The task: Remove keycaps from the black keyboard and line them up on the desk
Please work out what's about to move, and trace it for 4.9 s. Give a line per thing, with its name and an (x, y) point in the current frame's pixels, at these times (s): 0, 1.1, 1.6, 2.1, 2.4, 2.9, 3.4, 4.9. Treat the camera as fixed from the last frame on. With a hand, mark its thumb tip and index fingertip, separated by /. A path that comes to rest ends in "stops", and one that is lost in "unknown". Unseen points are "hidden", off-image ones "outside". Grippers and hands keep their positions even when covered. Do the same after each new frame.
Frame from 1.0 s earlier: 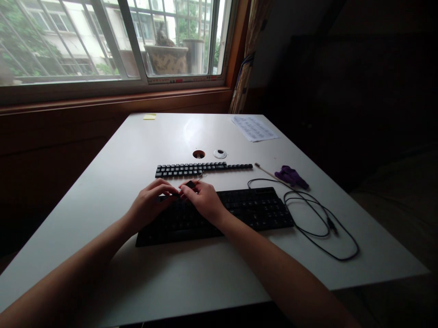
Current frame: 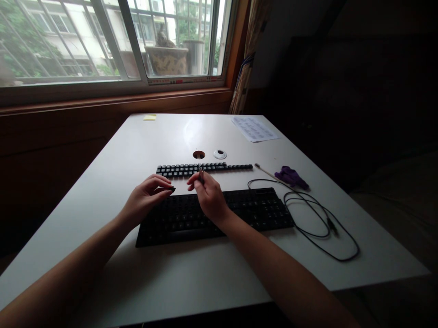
wire keycap puller with black handle: (202, 179) (196, 192) (194, 193) (219, 175) (218, 176) (220, 174) (218, 181) (212, 180)
black keycap: (172, 190) (174, 190) (177, 192) (209, 181) (210, 181) (209, 181) (208, 179) (205, 175)
left hand: (172, 191)/(171, 190) (172, 190)/(171, 189) (171, 187)/(173, 189) (177, 201)/(180, 200) (178, 203)/(182, 203) (177, 205)/(181, 205) stops
right hand: (197, 181)/(190, 184) (181, 195)/(178, 188) (181, 197)/(178, 190) (212, 182)/(211, 179) (212, 183)/(212, 181) (214, 179)/(210, 177) (212, 182)/(206, 178) (213, 182)/(205, 173)

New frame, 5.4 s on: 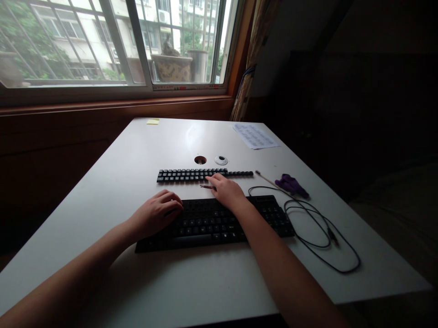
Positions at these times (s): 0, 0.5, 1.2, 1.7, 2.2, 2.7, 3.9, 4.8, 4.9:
wire keycap puller with black handle: (212, 188) (213, 186) (203, 187) (201, 187) (201, 188) (202, 188) (205, 189) (212, 182) (213, 182)
right hand: (212, 189)/(206, 178) (212, 188)/(207, 175) (206, 185)/(195, 178) (204, 185)/(194, 178) (205, 186)/(194, 179) (205, 186)/(194, 179) (206, 188)/(197, 182) (211, 181)/(206, 175) (212, 181)/(208, 174)

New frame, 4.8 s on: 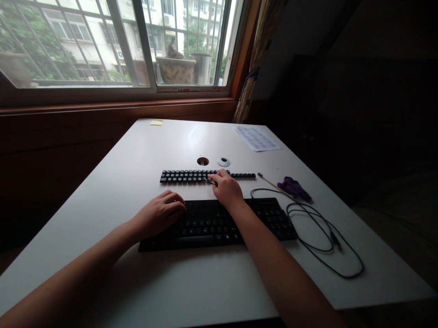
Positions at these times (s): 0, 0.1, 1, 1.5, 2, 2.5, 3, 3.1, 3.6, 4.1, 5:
wire keycap puller with black handle: (215, 183) (216, 183) (210, 186) (209, 188) (208, 188) (206, 189) (206, 189) (206, 189) (212, 184) (242, 169) (229, 200)
right hand: (214, 183)/(209, 176) (215, 182)/(211, 175) (210, 187)/(204, 177) (211, 188)/(204, 179) (210, 188)/(203, 177) (208, 188)/(200, 179) (208, 187)/(200, 179) (208, 187)/(200, 179) (209, 182)/(205, 173) (238, 162)/(228, 165) (223, 200)/(225, 203)

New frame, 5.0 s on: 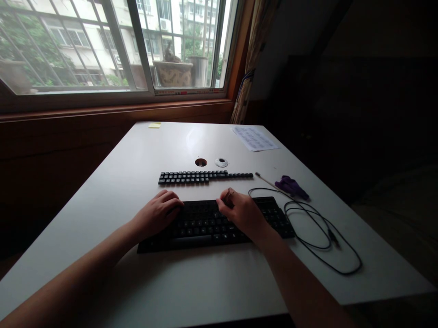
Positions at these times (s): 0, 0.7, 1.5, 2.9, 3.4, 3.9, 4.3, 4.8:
wire keycap puller with black handle: (227, 200) (224, 202) (228, 201) (218, 203) (205, 207) (207, 206) (218, 202) (225, 206)
black keycap: hidden (214, 218) (214, 217) (201, 211) (187, 211) (185, 209) (182, 206) (181, 206)
right hand: (220, 200)/(222, 202) (216, 203)/(224, 208) (221, 198)/(227, 204) (216, 199)/(218, 201) (210, 202)/(206, 203) (214, 201)/(209, 202) (219, 195)/(215, 202) (215, 203)/(211, 207)

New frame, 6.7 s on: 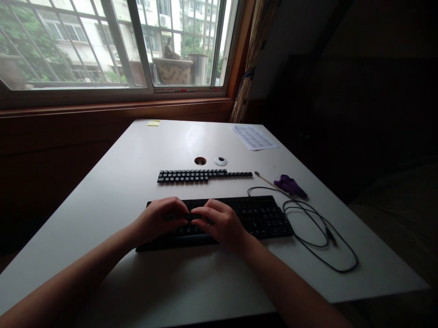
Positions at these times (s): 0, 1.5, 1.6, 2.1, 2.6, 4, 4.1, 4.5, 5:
wire keycap puller with black handle: (209, 219) hidden hidden (225, 189) (222, 190) (219, 186) stops
black keycap: (190, 217) (213, 186) (213, 187) (213, 186) (212, 185) (211, 180) stops
left hand: (185, 221)/(186, 215) (179, 211)/(181, 211) stops
right hand: (195, 223)/(192, 214) (216, 187)/(216, 186) (216, 187)/(215, 186) (219, 188)/(215, 186) (218, 190)/(212, 184) (219, 187)/(211, 178) stops

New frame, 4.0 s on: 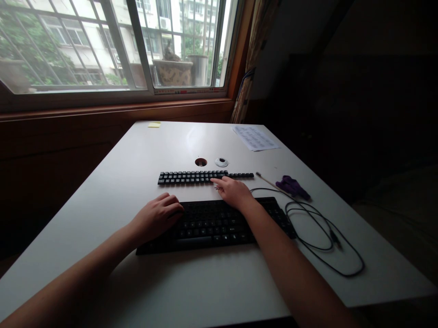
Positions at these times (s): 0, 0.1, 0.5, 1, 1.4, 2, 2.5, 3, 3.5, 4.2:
wire keycap puller with black handle: (220, 188) (220, 188) (220, 188) (220, 188) (220, 188) (220, 187) (229, 186) (234, 187) (226, 193) (225, 198)
right hand: (220, 188)/(212, 179) (220, 188)/(212, 180) (220, 188)/(213, 178) (220, 189)/(212, 179) (221, 188)/(213, 179) (222, 189)/(213, 178) (222, 181)/(218, 176) (233, 173)/(229, 183) (217, 191)/(227, 201) (215, 197)/(231, 205)

